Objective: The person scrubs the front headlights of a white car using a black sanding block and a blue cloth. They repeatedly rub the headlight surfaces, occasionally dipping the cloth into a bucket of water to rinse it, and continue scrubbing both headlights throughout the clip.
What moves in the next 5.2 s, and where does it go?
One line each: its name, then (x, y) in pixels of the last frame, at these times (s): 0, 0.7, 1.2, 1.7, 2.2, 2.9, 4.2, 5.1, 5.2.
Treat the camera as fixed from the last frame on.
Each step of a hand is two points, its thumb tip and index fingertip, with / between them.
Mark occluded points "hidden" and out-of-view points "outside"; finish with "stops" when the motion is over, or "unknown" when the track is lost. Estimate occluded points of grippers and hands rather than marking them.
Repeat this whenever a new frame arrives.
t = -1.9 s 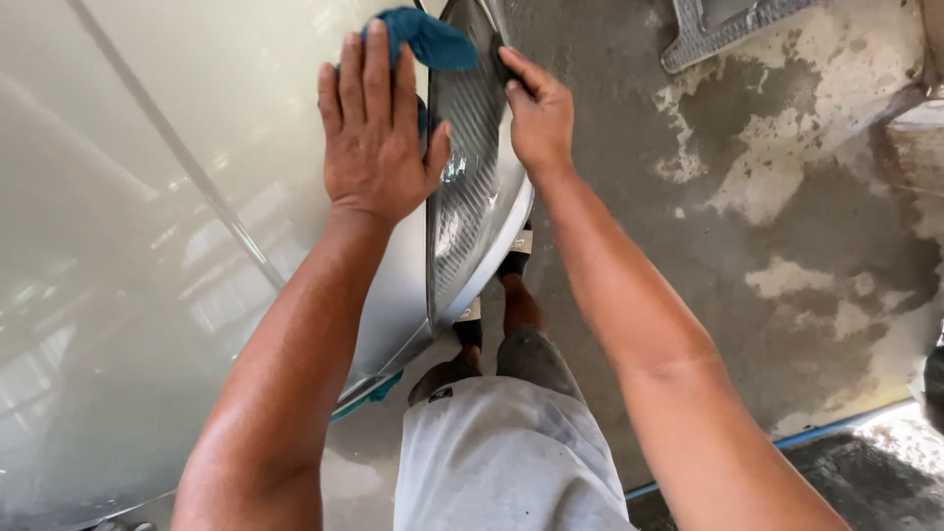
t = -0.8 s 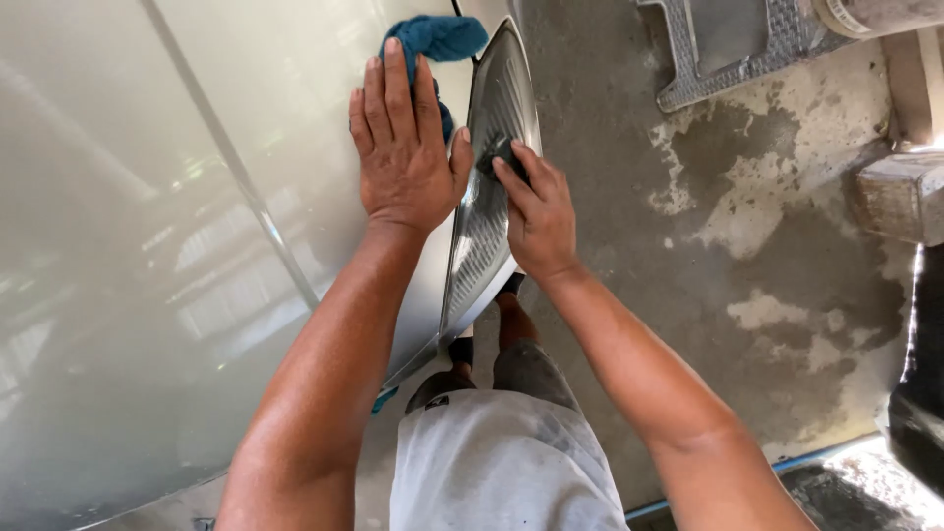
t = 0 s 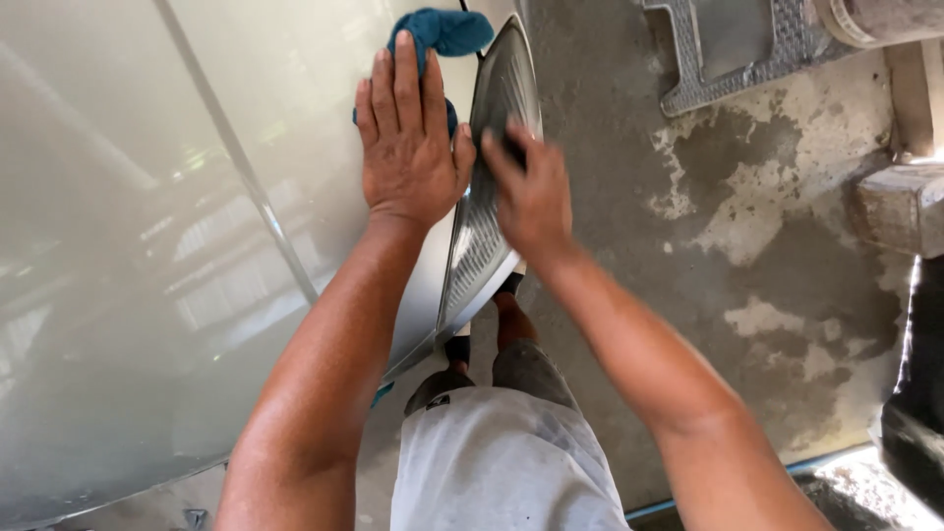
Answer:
blue cloth: (432, 44) (437, 42) (503, 101) (498, 50) (494, 269) (430, 166) (422, 166) (432, 164) (434, 162)
black sanding block: (506, 145) (517, 71) (561, 237) (635, 272) (627, 298) (546, 225) (507, 250) (547, 181) (521, 231)
left hand: (463, 124)/(423, 52) (462, 126)/(427, 51) (523, 206)/(519, 138) (542, 101)/(537, 46) (479, 313)/(482, 286) (415, 223)/(419, 180) stops
right hand: (511, 172)/(487, 136) (517, 115)/(493, 78) (561, 262)/(554, 233) (637, 276)/(639, 250) (628, 301)/(633, 275) (545, 226)/(558, 203) (501, 261)/(515, 243) (544, 197)/(554, 173) (517, 236)/(530, 216)

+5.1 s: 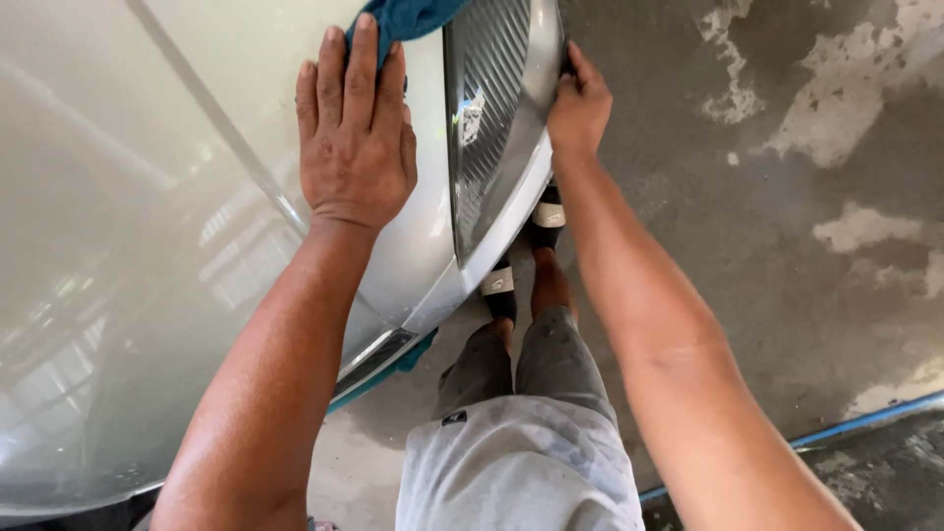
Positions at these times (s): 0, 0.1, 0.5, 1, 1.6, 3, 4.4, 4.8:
black sanding block: (565, 66) (543, 140) (563, 14) (564, 57) (567, 46) (516, 109) hidden (511, 120)
left hand: (397, 109)/(389, 42) (394, 108)/(386, 41) (399, 106)/(390, 40) (397, 107)/(389, 41) (400, 107)/(389, 47) (400, 115)/(387, 45) (400, 106)/(368, 35) (401, 107)/(369, 35)
right hand: (565, 87)/(573, 54) (539, 146)/(551, 120) (566, 26)/outside (567, 68)/(572, 39) (573, 42)/(570, 14) (524, 132)/(526, 98) outside (526, 133)/(509, 107)

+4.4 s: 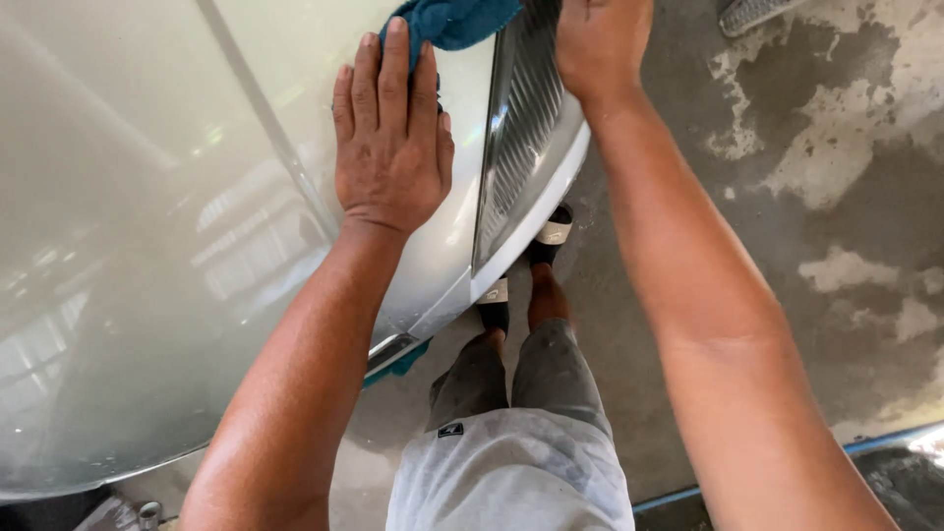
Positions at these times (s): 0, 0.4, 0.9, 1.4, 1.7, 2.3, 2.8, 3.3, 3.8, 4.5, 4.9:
blue cloth: (445, 22) (444, 28) (437, 30) (436, 28) (443, 24) (444, 17) (440, 23) outside (536, 214) (536, 202) (474, 228)
black sanding block: hidden (541, 141) (516, 200) (533, 165) (588, 31) (595, 14) (587, 7) (614, 161) (649, 233) (649, 238) (644, 303)
left hand: (441, 116)/(422, 45) (442, 117)/(422, 44) (439, 114)/(422, 44) (437, 112)/(421, 41) (441, 114)/(428, 45) (444, 114)/(428, 46) (440, 122)/(425, 52) (600, 1)/outside (514, 265)/(516, 243) (518, 253)/(526, 221) (469, 284)/(468, 268)
right hand: outside (554, 154)/(542, 128) (481, 242)/(523, 194) (486, 205)/(552, 156) (605, 27)/(592, 13) (608, 47)/(605, 20) (592, 16)/(596, 5) (613, 176)/(621, 144) (654, 227)/(656, 209) (651, 238)/(654, 209) (660, 301)/(646, 271)

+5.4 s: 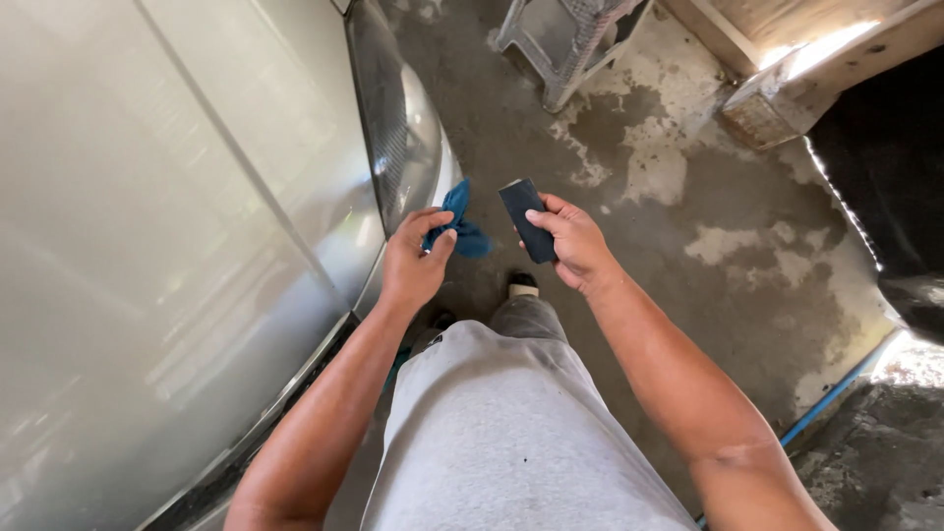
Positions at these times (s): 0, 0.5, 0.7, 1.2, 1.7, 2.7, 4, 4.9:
blue cloth: (457, 229) (615, 181) (680, 166) (737, 55) outside outside outside outside
black sanding block: (528, 221) (639, 169) (697, 136) outside outside outside outside outside
left hand: (449, 229)/(448, 214) (635, 177)/(625, 163) (697, 142)/(694, 136) outside outside outside outside outside
right hand: (532, 214)/(522, 201) (646, 167)/(646, 153) (702, 136)/(701, 122) (785, 29)/(758, 21) outside outside outside outside

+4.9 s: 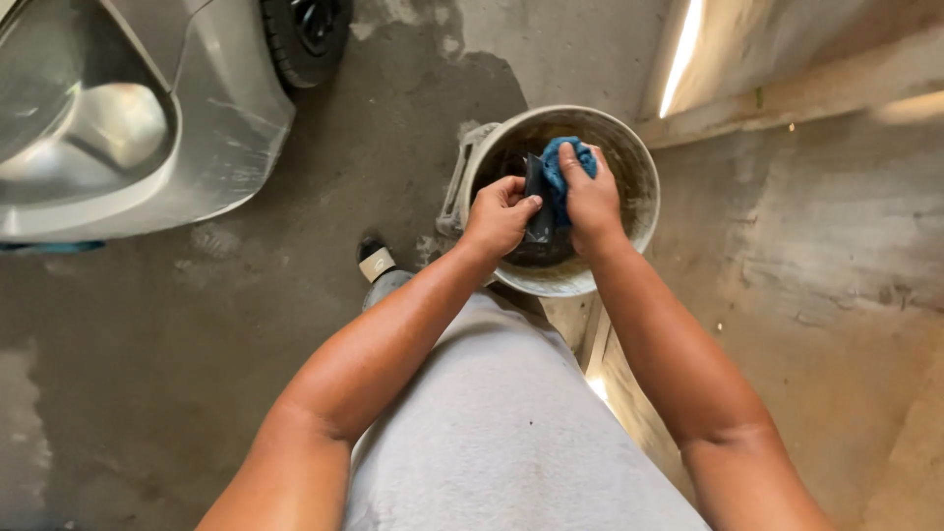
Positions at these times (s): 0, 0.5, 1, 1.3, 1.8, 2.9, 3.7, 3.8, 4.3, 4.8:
blue cloth: (566, 165) (381, 127) (134, 80) outside (26, 130) (103, 176) (94, 197) (141, 176) outside outside
black sanding block: (538, 198) (388, 163) (154, 131) (64, 156) (131, 189) (181, 219) (213, 199) (199, 207) (27, 179) (7, 127)
left hand: (541, 199)/(544, 192) (389, 164)/(390, 152) (152, 132)/(148, 121) (64, 158)/(67, 157) (128, 189)/(132, 189) (178, 219)/(175, 224) (217, 200)/(213, 215) (201, 207)/(199, 224) (48, 173)/(31, 188) (46, 115)/outside
right hand: (568, 146)/(561, 148) (371, 137)/(382, 93) (132, 77)/(107, 39) outside (64, 124)/(47, 153) (134, 165)/(137, 178) (125, 186)/(108, 200) (156, 154)/(158, 156) outside outside

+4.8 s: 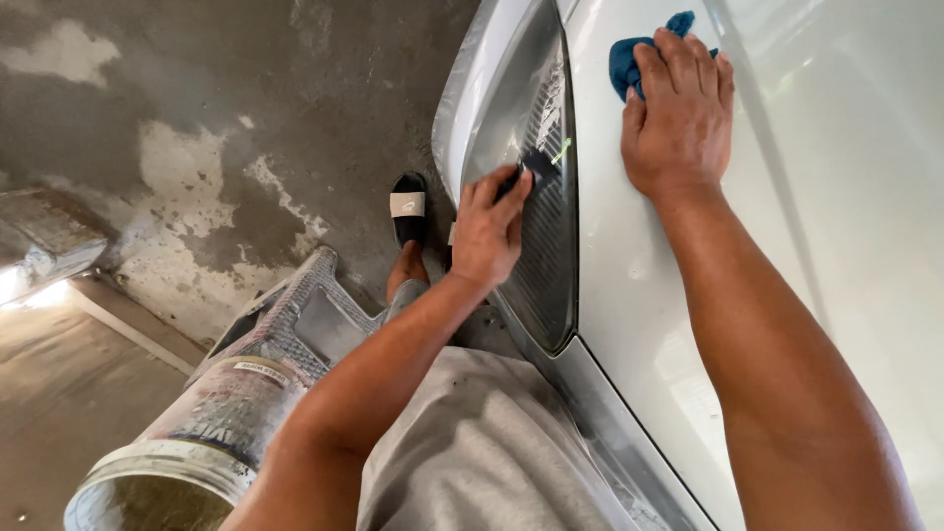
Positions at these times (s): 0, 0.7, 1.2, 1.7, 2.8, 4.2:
blue cloth: (646, 62) (643, 61) (639, 52) (639, 46) (640, 45) (614, 65)
black sanding block: (533, 170) (533, 93) (535, 76) (539, 86) (543, 46) (536, 42)
left hand: (518, 208)/(533, 171) (526, 113)/(535, 77) (525, 101)/(535, 66) (533, 114)/(538, 76) (555, 77)/(539, 39) (540, 56)/(530, 24)
right hand: (634, 97)/(643, 49) (631, 98)/(640, 45) (629, 89)/(636, 35) (625, 84)/(633, 31) (623, 88)/(633, 34) (606, 105)/(604, 61)

